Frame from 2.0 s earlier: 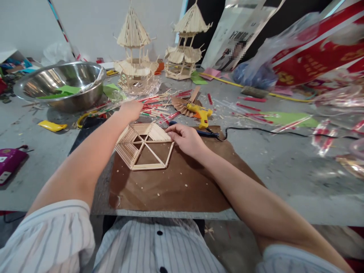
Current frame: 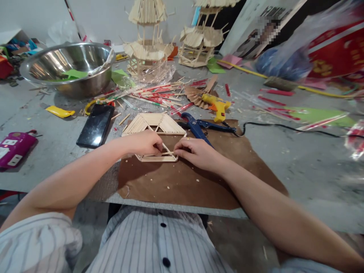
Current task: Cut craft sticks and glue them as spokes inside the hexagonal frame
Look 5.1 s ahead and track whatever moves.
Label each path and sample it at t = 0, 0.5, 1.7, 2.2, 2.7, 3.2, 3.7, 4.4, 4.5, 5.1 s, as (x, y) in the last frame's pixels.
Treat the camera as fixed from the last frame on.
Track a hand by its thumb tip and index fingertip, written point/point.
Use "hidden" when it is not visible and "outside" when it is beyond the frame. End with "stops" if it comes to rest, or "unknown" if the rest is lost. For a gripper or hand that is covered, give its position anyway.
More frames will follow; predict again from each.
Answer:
blue ratchet cutter: (196, 128) (196, 128) (196, 128) (196, 128) (196, 128) (196, 128) (198, 131) (219, 99) (221, 99) (221, 104)
thin wooden craft stick: (162, 154) (161, 155) (161, 155) (161, 156) (167, 151) (172, 145) (169, 130) (173, 121) (173, 121) (185, 146)
left hand: (159, 155)/(161, 156) (159, 155)/(160, 158) (159, 156)/(160, 158) (158, 155)/(160, 158) (167, 149)/(165, 151) (172, 146)/(166, 148) (164, 126)/(158, 133) (164, 123)/(161, 129) (167, 123)/(163, 129) (184, 147)/(178, 152)
right hand: (175, 152)/(175, 154) (175, 153)/(174, 155) (176, 155)/(175, 157) (176, 155)/(175, 157) (177, 151)/(177, 151) (178, 147)/(178, 147) (196, 135)/(205, 133) (209, 122)/(213, 111) (210, 123)/(211, 114) (219, 127)/(194, 118)

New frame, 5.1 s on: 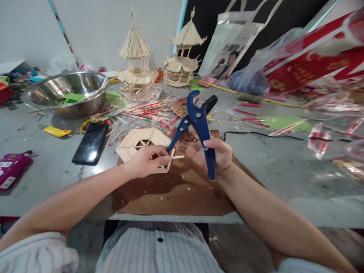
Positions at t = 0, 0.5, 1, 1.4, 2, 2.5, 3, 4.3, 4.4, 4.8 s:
blue ratchet cutter: (197, 121) (210, 121) (176, 140) (172, 149) stops
thin wooden craft stick: (172, 158) (168, 154) (159, 135) (162, 143) stops
left hand: (172, 159)/(168, 163) (167, 155)/(165, 158) (158, 138)/(154, 144) (160, 145)/(163, 147) (160, 146)/(157, 155) (162, 147)/(154, 159) (161, 147)/(158, 153) (161, 150)/(159, 159) (163, 148)/(161, 157) (164, 148)/(163, 155)
right hand: (198, 140)/(178, 133) (195, 140)/(183, 136) (176, 153)/(177, 135) (174, 159)/(171, 142) (176, 160)/(172, 142) stops

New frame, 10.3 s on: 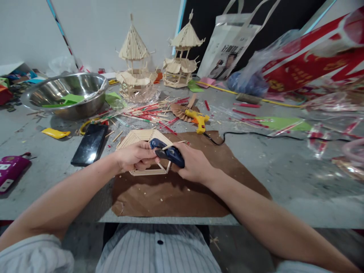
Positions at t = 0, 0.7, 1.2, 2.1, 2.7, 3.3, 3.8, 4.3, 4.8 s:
blue ratchet cutter: (171, 154) (172, 149) (172, 151) (172, 151) (173, 151) (173, 154) (171, 149) (160, 133) (159, 135)
thin wooden craft stick: (162, 151) (161, 143) (160, 147) (161, 145) (162, 146) (162, 151) (160, 144) (146, 128) (146, 130)
left hand: (159, 154)/(155, 161) (161, 147)/(163, 152) (163, 150)/(159, 159) (163, 148)/(161, 158) (165, 149)/(163, 158) (161, 154)/(160, 164) (162, 145)/(161, 155) (143, 128)/(146, 134) (143, 129)/(145, 137)
right hand: (175, 165)/(169, 148) (177, 161)/(172, 145) (178, 163)/(171, 145) (178, 163)/(171, 147) (178, 163)/(171, 144) (175, 165)/(169, 148) (177, 161)/(171, 146) (158, 142)/(159, 140) (154, 142)/(158, 143)

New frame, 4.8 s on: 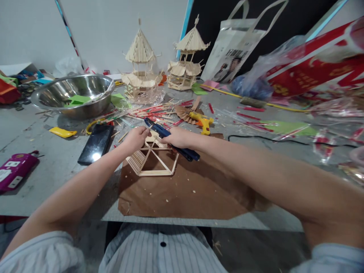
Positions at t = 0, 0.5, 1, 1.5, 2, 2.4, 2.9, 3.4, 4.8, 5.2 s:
blue ratchet cutter: (168, 136) (175, 130) (193, 140) (198, 150) (193, 143) stops
yellow hot glue gun: (203, 121) (203, 121) (203, 121) (203, 121) (204, 121) (204, 117) (219, 113) (201, 139) (193, 154) (193, 154)
thin wooden craft stick: (152, 130) (150, 132) (157, 144) (161, 149) (160, 148) (158, 146) (156, 141) (154, 138) stops
left hand: (149, 130)/(150, 138) (148, 129)/(149, 134) (160, 145)/(157, 150) (163, 151)/(161, 154) (164, 148)/(160, 151) (164, 146)/(160, 149) (161, 139)/(157, 141) (158, 135)/(152, 138) stops
right hand: (160, 143)/(164, 143) (165, 135)/(171, 138) (187, 145)/(200, 140) (189, 142)/(196, 139) (201, 122)/(211, 127) (201, 123)/(205, 124) (206, 128)/(207, 125) (190, 148)/(190, 147) (182, 165)/(189, 161) (182, 165)/(189, 162)

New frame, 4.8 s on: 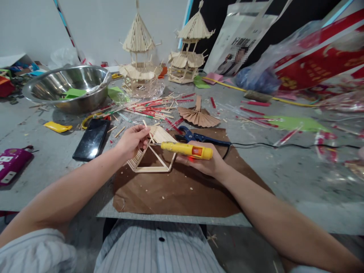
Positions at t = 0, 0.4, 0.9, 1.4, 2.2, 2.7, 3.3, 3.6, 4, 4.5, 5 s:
yellow hot glue gun: (189, 151) (189, 151) (190, 149) (189, 150) (201, 138) (201, 138) (202, 138) (200, 139) (214, 119) (209, 114) (207, 119)
thin wooden craft stick: (149, 132) (149, 132) (149, 132) (149, 133) (156, 142) (157, 142) (156, 142) (156, 141) (154, 146) (157, 154) (155, 162)
left hand: (151, 129)/(147, 131) (152, 129)/(147, 131) (152, 129)/(148, 131) (153, 129)/(148, 132) (161, 142)/(158, 144) (161, 142)/(159, 145) (161, 141)/(159, 144) (160, 141)/(159, 143) (159, 143)/(159, 147) (158, 155)/(158, 157) (159, 163)/(158, 164)
right hand: (178, 162)/(186, 158) (178, 162)/(186, 158) (179, 159)/(187, 156) (178, 160)/(185, 157) (185, 144)/(189, 145) (185, 144)/(186, 143) (186, 144)/(187, 143) (184, 147)/(185, 144) (203, 121)/(204, 125) (201, 112)/(205, 119) (193, 131)/(197, 131)

